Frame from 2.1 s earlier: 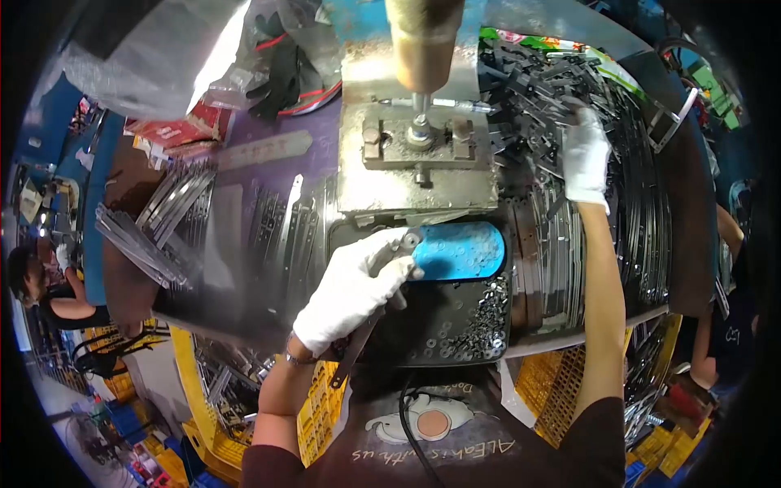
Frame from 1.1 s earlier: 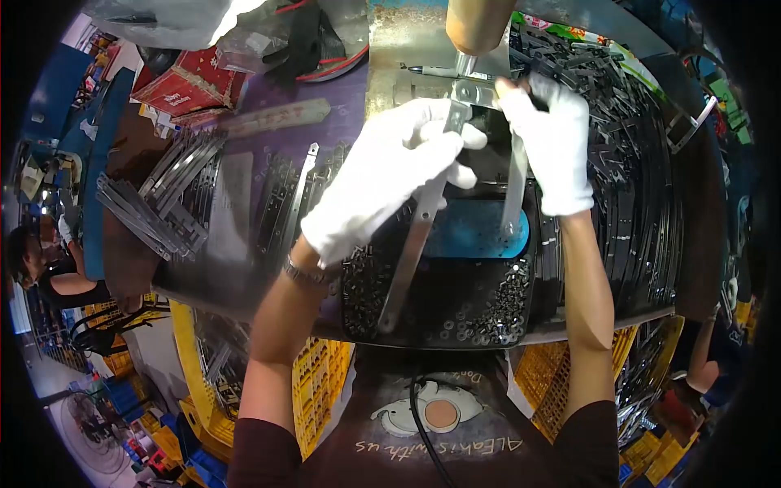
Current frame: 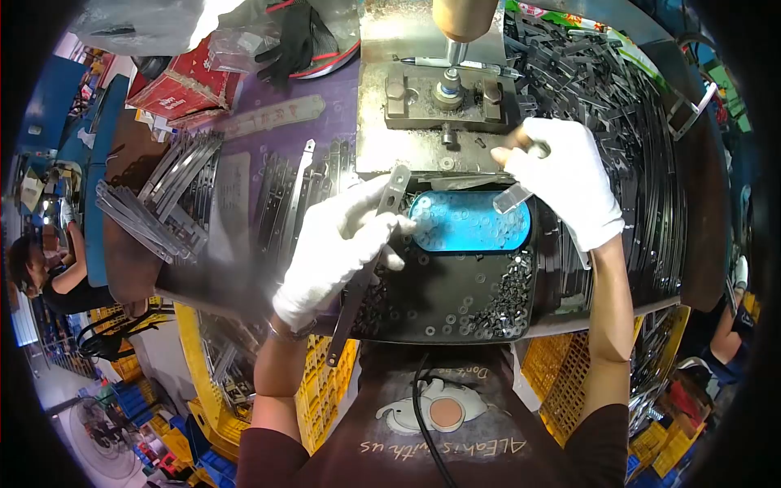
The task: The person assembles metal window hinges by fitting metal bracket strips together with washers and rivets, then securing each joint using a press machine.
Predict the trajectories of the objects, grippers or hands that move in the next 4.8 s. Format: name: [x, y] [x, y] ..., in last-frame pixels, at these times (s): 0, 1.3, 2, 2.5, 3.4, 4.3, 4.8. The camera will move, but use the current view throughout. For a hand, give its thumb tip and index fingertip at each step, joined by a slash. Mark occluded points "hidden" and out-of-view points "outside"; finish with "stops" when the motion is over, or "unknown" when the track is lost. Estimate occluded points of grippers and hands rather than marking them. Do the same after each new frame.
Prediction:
long flat metal hinge arm: [370, 259] [392, 303] [362, 272] [380, 267] [405, 249] [407, 199] [363, 270]
T-shaped metal hinge bracket: [527, 187] [476, 302] [507, 214] [469, 252] [506, 184] [518, 94] [441, 148]
left hand: [394, 217]/[392, 174] [425, 306]/[441, 239] [389, 241]/[394, 199] [421, 255]/[426, 203] [445, 218]/[449, 169] [429, 165]/[422, 141] [362, 299]/[373, 250]
right hand: [503, 152]/[518, 162] [455, 268]/[472, 253] [461, 158]/[468, 154] [434, 220]/[448, 209] [503, 132]/[507, 127] [493, 32]/[486, 27] [482, 320]/[487, 315]

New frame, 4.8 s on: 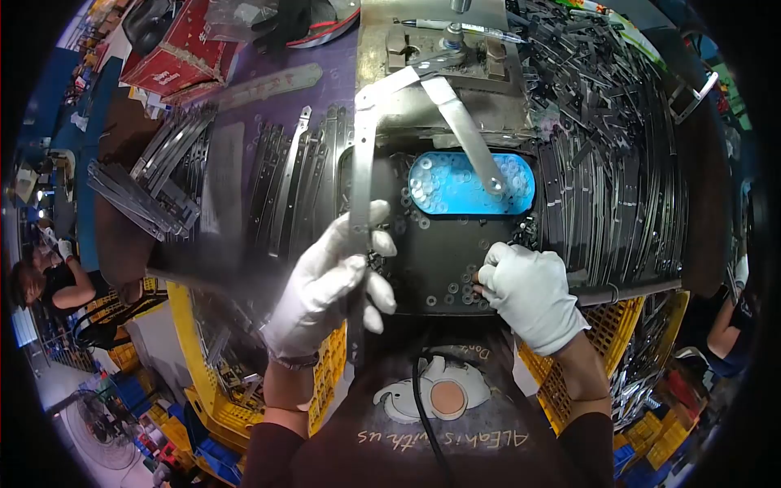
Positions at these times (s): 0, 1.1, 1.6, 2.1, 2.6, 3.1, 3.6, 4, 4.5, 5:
long flat metal hinge arm: [361, 226] [453, 278] [371, 238] [421, 227] [411, 222] [422, 189] [441, 136] [436, 29] [442, 27] [428, 49]
T-shaped metal hinge bracket: [445, 98] [619, 209] [465, 117] [533, 136] [522, 124] [532, 113] [544, 72] [560, 2] [566, 16] [569, 32]
flat metal link strip: hidden hidden hidden hidden hidden [609, 186] [501, 197] [521, 102] [524, 112] [543, 127]
left hand: [360, 255]/[372, 207] [447, 293]/[455, 235] [368, 258]/[374, 220] [414, 263]/[416, 232] [409, 235]/[413, 217] [418, 215]/[426, 188] [438, 145]/[445, 134] [446, 33]/[457, 55] [440, 37]/[461, 52] [426, 35]/[444, 62]
right hand: [487, 288]/[492, 283] [455, 272]/[444, 261] [464, 289]/[462, 285] [437, 263]/[432, 242] [573, 212]/[584, 209] [594, 220]/[596, 200] [508, 223]/[493, 175] [528, 127]/[512, 88] [523, 130]/[513, 102] [530, 123]/[518, 78]

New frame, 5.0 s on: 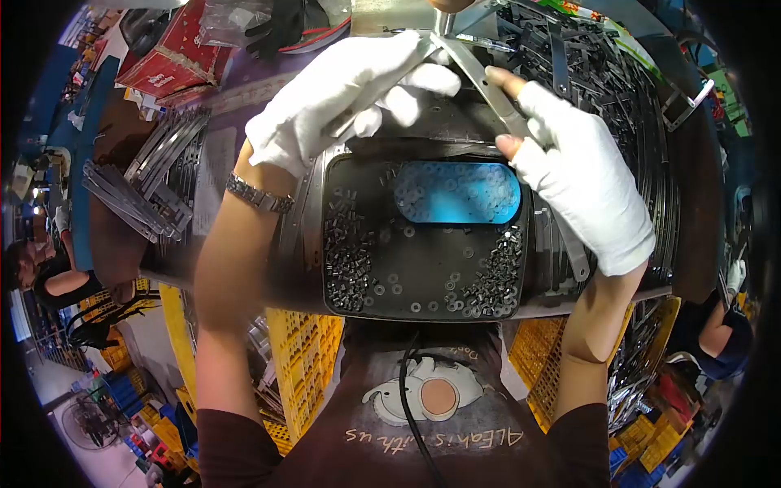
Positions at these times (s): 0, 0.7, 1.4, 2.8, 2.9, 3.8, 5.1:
long flat metal hinge arm: [412, 61] [406, 268] [425, 273] [389, 226] [386, 214] [440, 105] hidden
T-shaped metal hinge bracket: [555, 43] [569, 322] [581, 331] [473, 241] [457, 228] [489, 96] hidden
flat metal link strip: [525, 140] [439, 193] [459, 205] [406, 133] [383, 114] [443, 15] hidden
left hand: [409, 47]/[428, 74] [397, 283]/[411, 249] [417, 289]/[425, 241] [376, 246]/[390, 211] [376, 240]/[391, 200] [447, 108]/[455, 91] [430, 70]/[440, 61]
right hand: [512, 136]/[501, 91] [445, 295]/[440, 281] [436, 277]/[451, 268] [464, 237]/[461, 230] [444, 234]/[439, 218] [488, 116]/[485, 89] [501, 82]/[512, 94]

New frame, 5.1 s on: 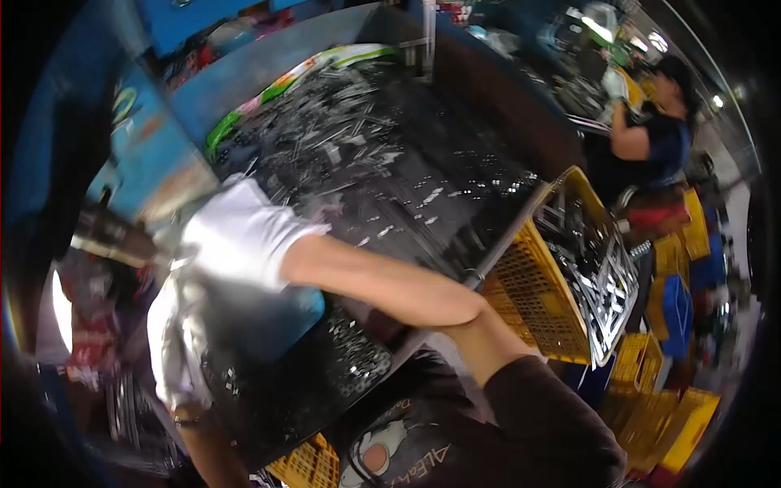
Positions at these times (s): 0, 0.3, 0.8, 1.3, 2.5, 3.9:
long flat metal hinge arm: hidden hidden hidden [267, 393] [245, 446] [298, 386]
T-shaped metal hinge bracket: hidden hidden hidden hidden [177, 447] [289, 440]
flat metal link strip: hidden hidden hidden hidden [155, 414] [315, 451]
long metal hinge track: hidden hidden [455, 143] [316, 321] [262, 340] [236, 403]
left hand: [177, 292]/[185, 270] [196, 333]/[205, 317] [247, 314]/[262, 295] [226, 377]/[226, 357] [194, 420]/[189, 388] [249, 421]/[265, 421]
right hand: [206, 264]/[222, 260] [402, 184]/[399, 179] [478, 184]/[478, 179] [384, 340]/[370, 321] [354, 359]/[335, 342] [267, 342]/[276, 332]

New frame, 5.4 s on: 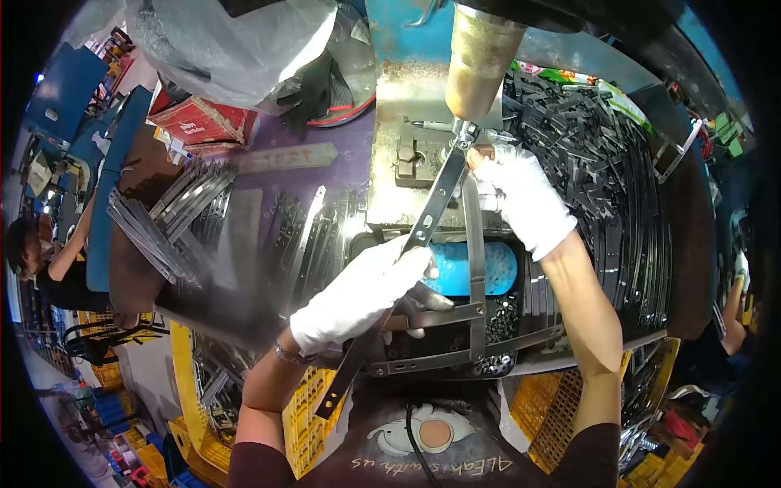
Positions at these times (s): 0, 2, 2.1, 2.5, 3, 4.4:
left hand: [427, 251]/[428, 276] [90, 434]/[76, 418] [85, 434]/[71, 418] [120, 474]/[92, 450] unknown

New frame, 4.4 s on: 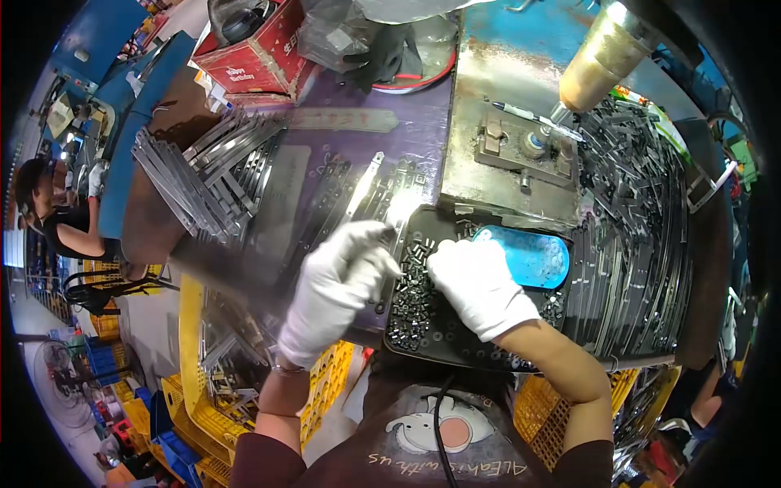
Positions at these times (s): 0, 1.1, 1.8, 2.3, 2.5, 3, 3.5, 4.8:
long flat metal hinge arm: [381, 274] [457, 338] [445, 292] [481, 297] [462, 297] [469, 281] [466, 310] [513, 231]
T-shaped metal hinge bracket: hidden hidden hidden hidden hidden [653, 219] [629, 250] [586, 182]
small round washer: hidden hidden [524, 252] [529, 272] [500, 247] [510, 239] [527, 245] hidden
left hand: [375, 251]/[384, 228] [469, 333]/[478, 302] [488, 268]/[492, 249] [516, 289]/[518, 267] [504, 264]/[503, 249] [511, 254]/[509, 239] [525, 261]/[524, 247] [553, 169]/[544, 156]
right hand: [446, 272]/[449, 272] [505, 329]/[498, 296] [530, 258]/[529, 252] [531, 285]/[539, 269] [604, 220]/[609, 211] [658, 222]/[659, 217] [653, 228]/[644, 237] [578, 145]/[574, 150]

